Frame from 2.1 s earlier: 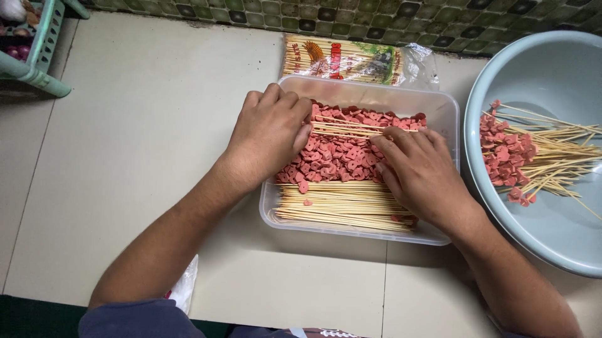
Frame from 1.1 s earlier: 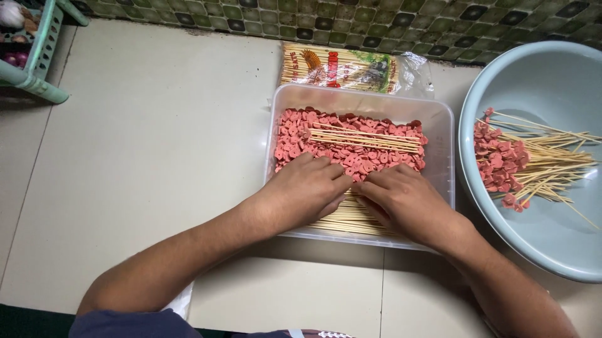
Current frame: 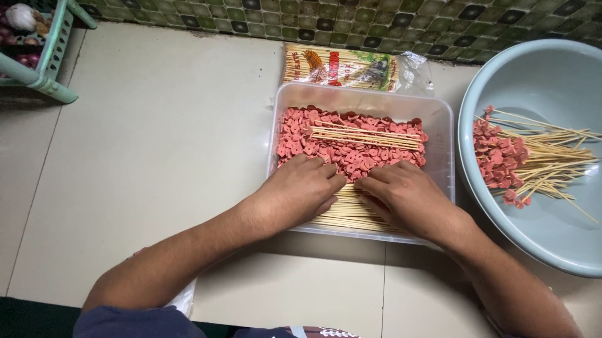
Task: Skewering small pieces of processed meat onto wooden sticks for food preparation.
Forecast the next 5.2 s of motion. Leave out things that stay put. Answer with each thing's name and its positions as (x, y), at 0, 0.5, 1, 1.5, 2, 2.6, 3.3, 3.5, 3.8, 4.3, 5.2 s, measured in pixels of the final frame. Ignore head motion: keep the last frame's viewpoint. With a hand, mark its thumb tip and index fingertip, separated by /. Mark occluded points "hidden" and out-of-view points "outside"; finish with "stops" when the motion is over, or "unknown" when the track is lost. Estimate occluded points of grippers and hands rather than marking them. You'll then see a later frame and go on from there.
bamboo skewer: hidden hidden hidden hidden hidden (386, 178) (415, 179) stops
left hand: (330, 199)/(332, 184) (321, 189)/(323, 182) (323, 190)/(322, 182) (315, 186)/(319, 182) (321, 188)/(323, 182) (341, 166)/(334, 160) (344, 169)/(337, 162) (330, 167)/(335, 158) (319, 174)/(324, 164) (316, 171)/(328, 159) (336, 162)/(337, 152)
right hand: (369, 198)/(362, 189) (370, 199)/(367, 192) (373, 200)/(369, 193) (373, 201)/(370, 193) (373, 202)/(372, 193) (374, 178)/(364, 172) (380, 170)/(373, 166) (384, 167)/(377, 163) (383, 166)/(377, 164) (380, 168)/(374, 164) (387, 165)/(384, 158)

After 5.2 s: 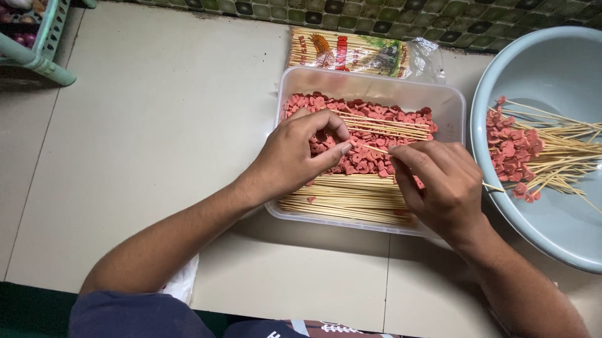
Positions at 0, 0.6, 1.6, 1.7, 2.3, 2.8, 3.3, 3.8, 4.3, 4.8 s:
bamboo skewer: (425, 166) (429, 166) (403, 146) (393, 141) (368, 129) (365, 130) (364, 130) (367, 138) stops
pink sausage slice: (350, 142) (353, 146) (337, 137) (331, 130) (310, 121) (310, 122) hidden hidden hidden hidden
left hand: (343, 151)/(345, 141) (347, 155)/(346, 148) (331, 140)/(332, 135) (324, 133)/(326, 127) (301, 123)/(297, 120) (299, 125)/(295, 124) (299, 123)/(295, 121) (308, 122)/(307, 115) (338, 196)/(339, 184) (332, 197)/(334, 183)
right hand: (396, 157)/(393, 149) (395, 157)/(391, 149) (401, 147)/(396, 141) (406, 141)/(401, 137) (402, 146)/(395, 130) (399, 155)/(389, 141) (392, 156)/(386, 144) (391, 149)/(388, 141) (382, 172)/(375, 167) (372, 192)/(368, 189)

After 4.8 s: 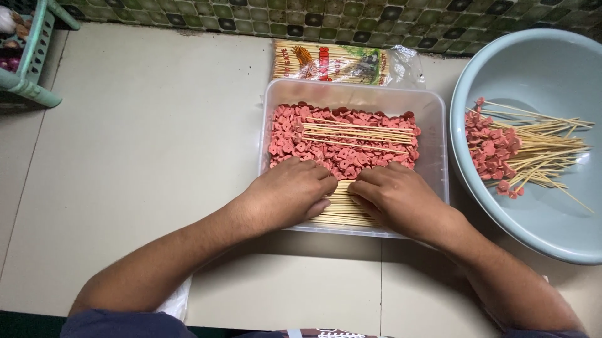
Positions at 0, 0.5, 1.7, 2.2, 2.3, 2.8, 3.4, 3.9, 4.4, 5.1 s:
bamboo skewer: hidden hidden hidden hidden hidden hidden (368, 175) (387, 177) (409, 179) (405, 179)
left hand: (322, 203)/(323, 189) (319, 207)/(319, 192) (315, 206)/(315, 192) (312, 203)/(310, 194) (311, 201)/(310, 192) (311, 199)/(310, 191) (315, 176)/(312, 162) (318, 169)/(316, 157) (313, 164)/(315, 155) (310, 163)/(316, 156)
right hand: (361, 196)/(357, 193) (360, 199)/(356, 194) (366, 203)/(359, 195) (367, 203)/(359, 195) (367, 203)/(360, 194) (366, 202)/(361, 194) (371, 177)/(366, 172) (368, 174)/(360, 169) stops

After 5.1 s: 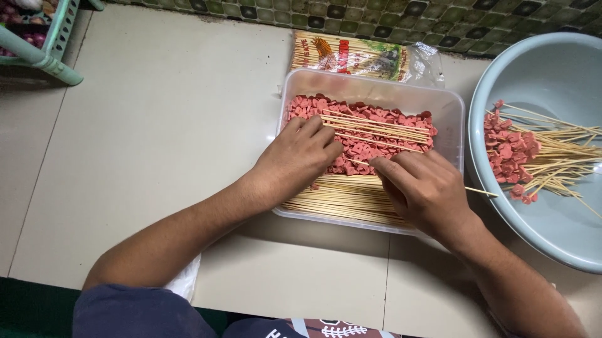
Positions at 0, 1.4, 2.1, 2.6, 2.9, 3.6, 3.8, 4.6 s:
bamboo skewer: (421, 177) (423, 176) (427, 175) (427, 174) (426, 174) (426, 176) (426, 170) (373, 131)
pink sausage slice: hidden (344, 156) (354, 148) (355, 149) (356, 150) (354, 154) (353, 155) (313, 119)
left hand: (323, 155)/(331, 149) (337, 163)/(339, 152) (351, 155)/(350, 145) (350, 155)/(350, 148) (349, 157)/(351, 148) (346, 159)/(346, 151) (344, 157)/(344, 151) (306, 119)/(304, 114)
right hand: (382, 170)/(378, 166) (387, 166)/(379, 161) (394, 164)/(387, 157) (391, 162)/(385, 155) (392, 162)/(386, 156) (390, 163)/(383, 159) (391, 162)/(384, 158) (405, 148)/(396, 135)

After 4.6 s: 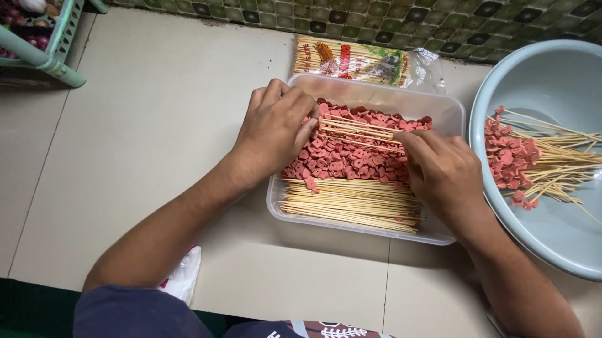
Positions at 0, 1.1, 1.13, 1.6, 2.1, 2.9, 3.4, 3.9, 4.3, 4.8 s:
left hand: (311, 121)/(309, 117) (307, 127)/(304, 124) (308, 128)/(304, 124) (320, 129)/(320, 117) (359, 180)/(360, 172) (339, 201)/(344, 187) (334, 205)/(336, 188) (333, 208)/(334, 188) (332, 202)/(330, 191) (337, 189)/(335, 179)
right hand: (408, 151)/(399, 138) (403, 164)/(384, 139) (403, 164)/(384, 139) (400, 164)/(389, 144) (400, 180)/(393, 176) (374, 200)/(373, 195) (376, 209)/(369, 196) (377, 211)/(371, 198) (380, 211)/(372, 198) (372, 205)/(370, 193)

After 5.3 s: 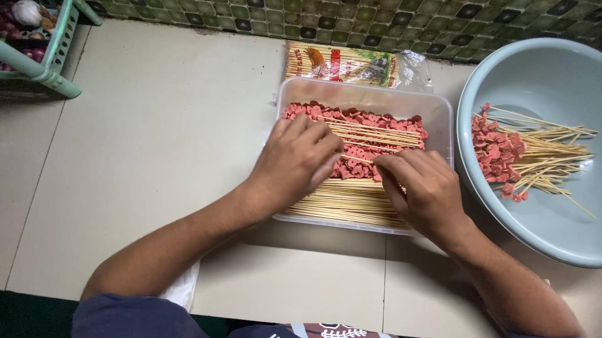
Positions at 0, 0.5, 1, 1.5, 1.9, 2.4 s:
bamboo skewer: (376, 163) (384, 159) (415, 179) (414, 175) stops
left hand: (336, 155)/(333, 146) (315, 149)/(318, 136) (348, 171)/(346, 163) (321, 140)/(317, 133) (304, 157)/(309, 140) (298, 147)/(306, 138)

